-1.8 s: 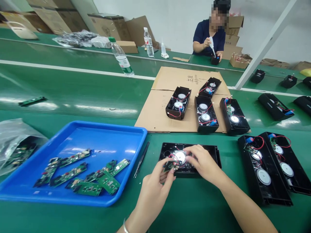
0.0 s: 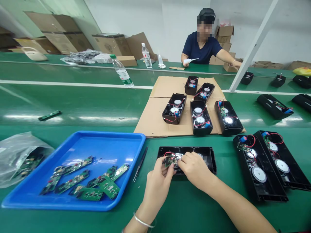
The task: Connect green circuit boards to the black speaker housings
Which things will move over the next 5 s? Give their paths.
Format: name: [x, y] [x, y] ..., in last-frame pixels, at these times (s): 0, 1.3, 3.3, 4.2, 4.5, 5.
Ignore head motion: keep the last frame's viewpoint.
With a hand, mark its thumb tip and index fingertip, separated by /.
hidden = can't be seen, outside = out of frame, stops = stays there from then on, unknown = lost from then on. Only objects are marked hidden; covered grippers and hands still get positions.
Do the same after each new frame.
black speaker housing: [187, 161] [216, 150] [256, 168] stops
black speaker housing: [174, 108] [174, 108] [184, 184] [189, 191] stops
green circuit board: [170, 161] [197, 167] hidden [243, 150] stops
green circuit board: [78, 165] hidden [59, 167] [109, 198] [114, 206] [118, 209]
left hand: [174, 164]/[172, 160] [161, 120]/[154, 115] [63, 166]/[56, 166] [116, 197]/[121, 190] [130, 206]/[138, 187] [133, 218]/[145, 186]
right hand: [180, 162]/[181, 168] [234, 181]/[243, 149] [176, 186]/[172, 177] [131, 203]/[124, 205] [133, 200]/[128, 203] [133, 203]/[128, 207]

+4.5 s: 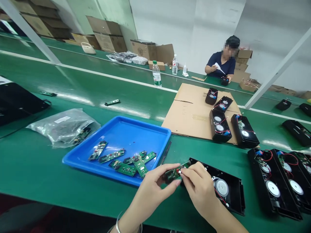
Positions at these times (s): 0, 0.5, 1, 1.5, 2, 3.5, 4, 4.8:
green circuit board: [175, 173] [175, 177] [177, 183] [180, 184] [179, 195] [204, 186] [202, 180] [207, 180]
left hand: [179, 178]/[182, 168] [183, 187]/[183, 169] [183, 199]/[186, 177] [188, 192]/[188, 177] [181, 195]/[183, 191] [209, 189]/[214, 182] [201, 182]/[202, 177] [210, 182]/[210, 175]
right hand: [185, 173]/[179, 176] [185, 175]/[180, 178] [185, 179]/[181, 186] [187, 180]/[182, 184] [226, 187]/[216, 191] [208, 185]/[206, 188] [212, 173]/[205, 173] [215, 183]/[211, 189]

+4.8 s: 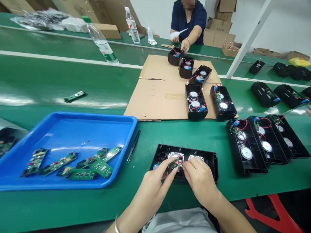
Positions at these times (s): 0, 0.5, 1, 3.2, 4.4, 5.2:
black speaker housing: [185, 164] [185, 164] [185, 164] [237, 93] [250, 95] [250, 95]
black speaker housing: [196, 102] [196, 102] [196, 102] [196, 130] hidden [186, 141]
black speaker housing: [201, 76] [201, 76] [201, 76] [201, 76] [200, 79] [202, 99]
black speaker housing: [187, 67] [187, 67] [187, 67] [187, 67] [184, 73] [183, 94]
black speaker housing: [175, 56] [175, 56] [175, 56] [175, 56] [156, 69] [160, 99]
left hand: [175, 168]/[179, 159] [175, 168]/[180, 159] [176, 171]/[183, 161] [176, 134]/[183, 133] [156, 94]/[160, 88] [143, 100]/[140, 97]
right hand: [184, 166]/[182, 172] [186, 166]/[181, 169] [185, 164]/[182, 171] [233, 93]/[242, 89] [183, 94]/[183, 84] [188, 156]/[182, 150]

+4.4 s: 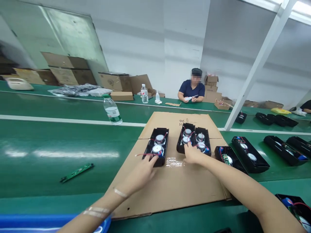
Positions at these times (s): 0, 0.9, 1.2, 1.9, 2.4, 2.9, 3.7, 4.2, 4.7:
black speaker housing: [203, 142] [209, 173] stops
black speaker housing: [186, 138] [186, 165] stops
black speaker housing: [156, 146] [157, 182] stops
green circuit board: [77, 173] [77, 173] [77, 173] [77, 188] hidden hidden hidden hidden hidden
left hand: [152, 168]/[158, 158] [134, 178]/[132, 171] [140, 177]/[138, 173] [98, 177]/[98, 172] unknown
right hand: [184, 162]/[184, 148] outside outside outside unknown

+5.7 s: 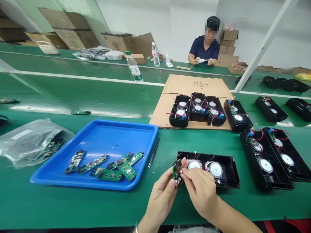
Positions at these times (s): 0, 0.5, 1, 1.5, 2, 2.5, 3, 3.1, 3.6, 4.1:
green circuit board: [177, 173] [180, 175] [189, 173] [197, 171] [193, 174] [189, 177] [187, 171] [188, 170] [197, 166] [198, 168]
left hand: [174, 179]/[181, 164] [182, 185]/[179, 168] unknown
right hand: [185, 174]/[178, 176] [188, 176]/[180, 177] [215, 175]/[208, 179] [208, 168]/[204, 172] [204, 170]/[202, 177] [199, 169]/[196, 169] [206, 166]/[199, 161] [208, 164]/[202, 166] [207, 169]/[205, 177] [205, 169]/[204, 174]

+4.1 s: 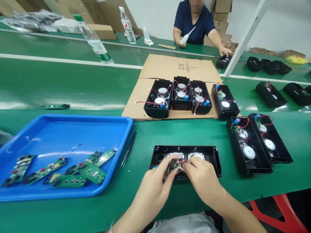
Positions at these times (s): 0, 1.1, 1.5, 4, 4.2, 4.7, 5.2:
black speaker housing: [186, 162] [181, 168] [251, 118] [244, 91] stops
green circuit board: [175, 166] [164, 172] [267, 86] hidden hidden hidden hidden
green circuit board: [55, 107] [55, 107] hidden [64, 97] [61, 89] [77, 162] [118, 162]
right hand: [185, 165]/[184, 169] [189, 180]/[185, 163] [261, 142]/[280, 114] [136, 138]/[137, 138] [143, 121]/[143, 120] [140, 150]/[141, 152] [141, 154]/[140, 161]

